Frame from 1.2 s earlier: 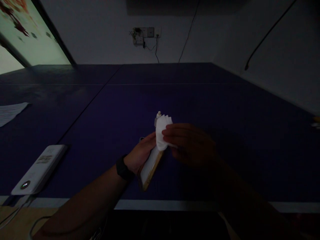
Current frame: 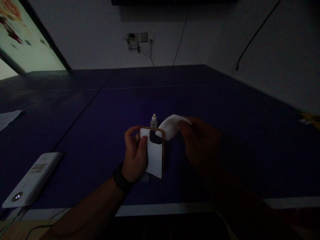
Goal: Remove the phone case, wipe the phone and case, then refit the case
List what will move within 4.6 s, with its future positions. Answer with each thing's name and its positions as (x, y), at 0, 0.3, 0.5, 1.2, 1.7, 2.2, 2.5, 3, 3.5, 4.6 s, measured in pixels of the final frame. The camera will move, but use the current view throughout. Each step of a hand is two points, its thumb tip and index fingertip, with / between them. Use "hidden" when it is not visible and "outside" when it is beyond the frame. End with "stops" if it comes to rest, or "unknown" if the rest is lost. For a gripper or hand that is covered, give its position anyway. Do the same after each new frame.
patterned phone case with white lining: (153, 153) (148, 152) (145, 151) (150, 148) (146, 144) (142, 145) (145, 148) (152, 159) (154, 152) (147, 148)
folded white tissue: (173, 126) (164, 128) (158, 134) (139, 155) (139, 166) (150, 148) (150, 147) (153, 129) (141, 151) (179, 153)
right hand: (175, 126)/(170, 124) (168, 121)/(165, 125) (162, 129)/(157, 129) (148, 167)/(139, 165) (151, 174)/(142, 171) (160, 160)/(151, 159) (159, 156)/(152, 154) (158, 142)/(147, 136) (148, 160)/(138, 156) (176, 136)/(167, 139)

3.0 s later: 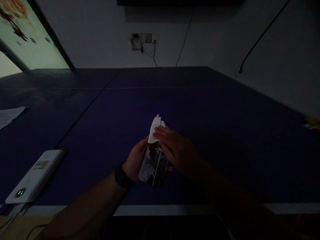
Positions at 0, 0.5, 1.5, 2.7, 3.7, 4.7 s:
patterned phone case with white lining: (154, 160) (156, 153) (150, 149) (184, 147) stops
folded white tissue: (156, 129) (144, 152) (183, 154) (202, 162) hidden (177, 129)
blue-gray smartphone: (146, 177) (146, 177) (146, 177) (145, 162) (147, 149) (153, 152)
left hand: (153, 136)/(168, 144) (150, 137)/(156, 133) (143, 130)/(150, 123) (158, 151)/(142, 150) (154, 135)/(155, 135) (148, 136)/(159, 139)
right hand: (161, 142)/(150, 137) (151, 161)/(141, 156) (180, 138)/(171, 141) (188, 143)/(191, 150) unknown

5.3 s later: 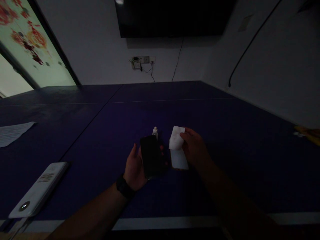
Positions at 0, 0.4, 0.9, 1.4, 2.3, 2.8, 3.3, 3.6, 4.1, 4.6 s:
folded white tissue: (177, 138) (175, 138) (176, 138) (164, 136) (149, 160) (148, 154) (156, 152) (156, 164) (159, 142) (153, 146)
blue-gray smartphone: (152, 157) (155, 161) (153, 161) (155, 163) (155, 166) (154, 166) (153, 166) (153, 167) stops
left hand: (139, 143)/(155, 141) (146, 146)/(162, 147) (146, 146)/(159, 147) (148, 147)/(162, 149) (146, 147)/(158, 150) (145, 148)/(157, 152) (144, 147)/(159, 146) (144, 147)/(161, 146) (145, 148)/(162, 147) (143, 147)/(162, 149)
right hand: (179, 133)/(179, 129) (177, 133)/(178, 130) (177, 133)/(178, 129) (163, 136)/(160, 133) (152, 163)/(151, 165) (150, 165)/(153, 167) (156, 164)/(158, 165) (160, 172)/(161, 174) (160, 149)/(160, 151) (154, 160)/(156, 163)

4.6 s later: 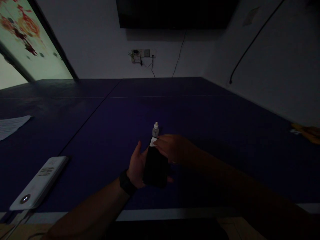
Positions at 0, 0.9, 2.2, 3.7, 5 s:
folded white tissue: (154, 142) (148, 179) (160, 161) (149, 157) (152, 147)
left hand: (144, 143)/(163, 145) (144, 141)/(158, 139) (140, 139)/(157, 136) (136, 142)/(159, 142) (136, 141)/(156, 138)
right hand: (155, 156)/(156, 158) (152, 182)/(152, 182) (169, 177)/(159, 175) (157, 164)/(148, 163) (157, 161)/(149, 158)

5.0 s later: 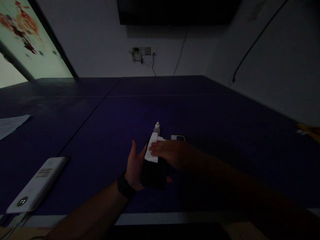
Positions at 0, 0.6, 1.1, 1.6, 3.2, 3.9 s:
folded white tissue: (154, 147) (157, 144) (156, 156) (153, 169) (152, 189) (161, 160)
blue-gray smartphone: (154, 165) (154, 163) (155, 163) (153, 160) (154, 161) (150, 153)
left hand: (137, 141)/(158, 138) (137, 141)/(156, 137) (139, 141)/(157, 137) (138, 139)/(155, 136) (136, 139)/(159, 138) (143, 142)/(152, 143)
right hand: (158, 162)/(150, 159) (161, 149)/(155, 146) (161, 161)/(156, 161) (160, 172)/(156, 175) (158, 183)/(156, 188) (168, 165)/(160, 163)

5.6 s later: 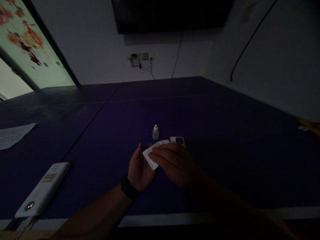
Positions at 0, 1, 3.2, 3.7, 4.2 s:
folded white tissue: (154, 153) (154, 155) (158, 151) (157, 153) (157, 175)
blue-gray smartphone: hidden (146, 152) hidden hidden (152, 172)
right hand: (159, 162)/(150, 156) (159, 167)/(150, 162) (163, 156)/(155, 155) (161, 161)/(153, 158) (165, 182)/(156, 178)

